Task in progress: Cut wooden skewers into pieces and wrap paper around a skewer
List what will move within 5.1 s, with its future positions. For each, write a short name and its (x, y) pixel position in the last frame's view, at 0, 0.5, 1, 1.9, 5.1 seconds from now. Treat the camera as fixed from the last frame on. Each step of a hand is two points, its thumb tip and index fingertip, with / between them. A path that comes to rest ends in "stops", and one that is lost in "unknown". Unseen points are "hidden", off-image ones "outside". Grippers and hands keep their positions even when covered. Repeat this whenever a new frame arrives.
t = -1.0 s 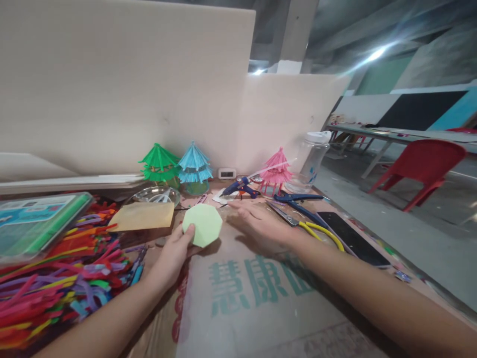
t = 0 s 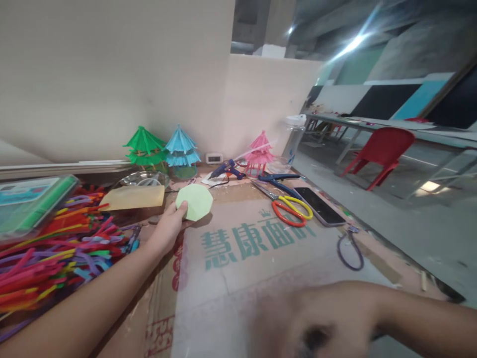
right hand: outside/(266, 337) (271, 241)/(261, 222) (277, 269)/(258, 258) (259, 192)/(256, 198) (283, 191)/(275, 184)

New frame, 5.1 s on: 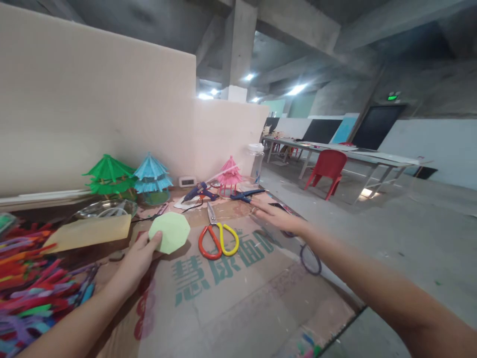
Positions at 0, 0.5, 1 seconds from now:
right hand: (253, 212)/(247, 205) (274, 232)/(261, 233) (275, 301)/(246, 280)

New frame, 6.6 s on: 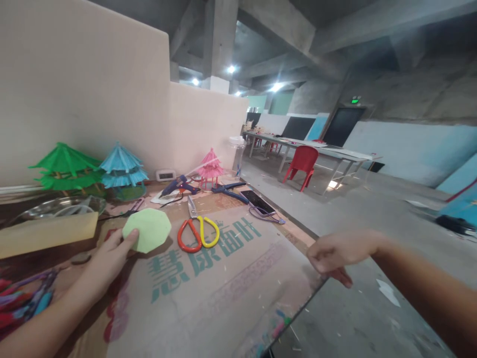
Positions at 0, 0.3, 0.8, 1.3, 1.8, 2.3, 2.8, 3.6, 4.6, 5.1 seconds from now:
light green paper octagon: (147, 230) (146, 230) (147, 223) (153, 236) (124, 248) (131, 246) (145, 266) (160, 286) (163, 279) (163, 279)
tan paper sheet: (46, 235) (46, 235) (46, 235) (46, 235) (46, 235) (46, 235) (46, 235) (46, 235) (46, 235) (29, 226)
left hand: (147, 223)/(144, 229) (146, 228)/(144, 230) (143, 228)/(142, 223) (141, 271)/(150, 213) (128, 242)/(150, 242) (126, 239)/(142, 224) unknown
right hand: (308, 270)/(319, 274) (303, 326)/(283, 322) (161, 222)/(160, 204) (155, 217)/(142, 232) (182, 205)/(164, 208) (174, 227)/(146, 185) (173, 201)/(154, 193) (179, 246)/(178, 253) (207, 238)/(210, 245) (208, 237)/(211, 246)

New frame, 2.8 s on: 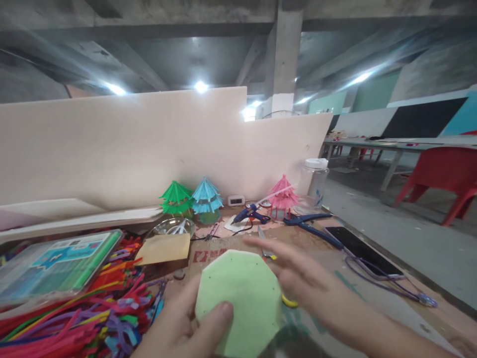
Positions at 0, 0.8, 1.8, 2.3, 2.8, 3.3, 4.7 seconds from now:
light green paper octagon: (240, 317) (247, 333) (245, 320) stops
tan paper sheet: (164, 249) (164, 249) (164, 249) (163, 239) (166, 236) (166, 235) (195, 252)
right hand: (274, 264)/(244, 236) (258, 284)/(256, 289) (290, 283)/(293, 292) (292, 282)/(294, 293) (291, 283)/(294, 292) (292, 282)/(294, 291) (243, 242)/(237, 257)

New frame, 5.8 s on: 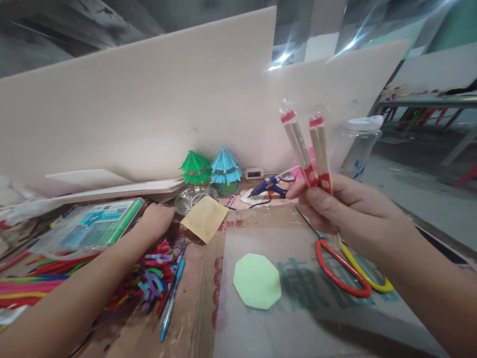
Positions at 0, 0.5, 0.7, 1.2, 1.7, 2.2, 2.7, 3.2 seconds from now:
bunch of wooden sticks in red-printed wrappers: (313, 164) (320, 163) (317, 165) (315, 171) (314, 173) (307, 174) (257, 215) (278, 205)
left hand: (177, 220)/(173, 215) (172, 219)/(169, 219) (176, 220)/(174, 213) (170, 211)/(176, 212) (182, 204)/(181, 209) (177, 193)/(180, 198) (255, 200)/(255, 203) (168, 224)/(173, 221)
right hand: (303, 187)/(290, 200) (309, 190)/(293, 198) (309, 193)/(293, 204) (306, 195)/(290, 207) (306, 197)/(290, 207) (297, 200)/(284, 207) (257, 227)/(248, 241) (268, 207)/(262, 223)

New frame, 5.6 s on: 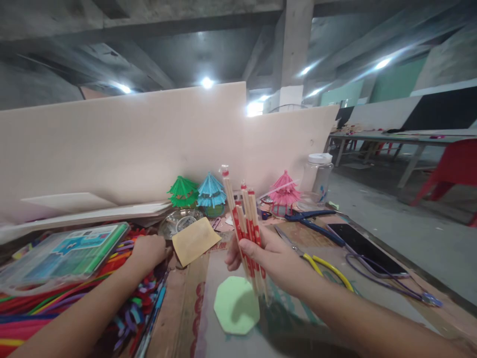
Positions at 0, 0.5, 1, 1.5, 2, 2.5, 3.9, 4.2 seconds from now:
light green paper octagon: (236, 304) (236, 304) (235, 294) (233, 283) stops
tan paper sheet: (195, 241) (195, 241) (195, 238) (195, 236) (173, 240) stops
bunch of wooden sticks in red-printed wrappers: (247, 229) (252, 215) (279, 244) (290, 242) (290, 241) (223, 275) (256, 251) (252, 251)
right hand: (238, 239)/(235, 243) (240, 224)/(242, 230) (276, 258)/(282, 261) (284, 256)/(290, 262) (278, 258)/(279, 266) (228, 304)/(225, 290) (244, 273)/(245, 279) (242, 274)/(242, 281)

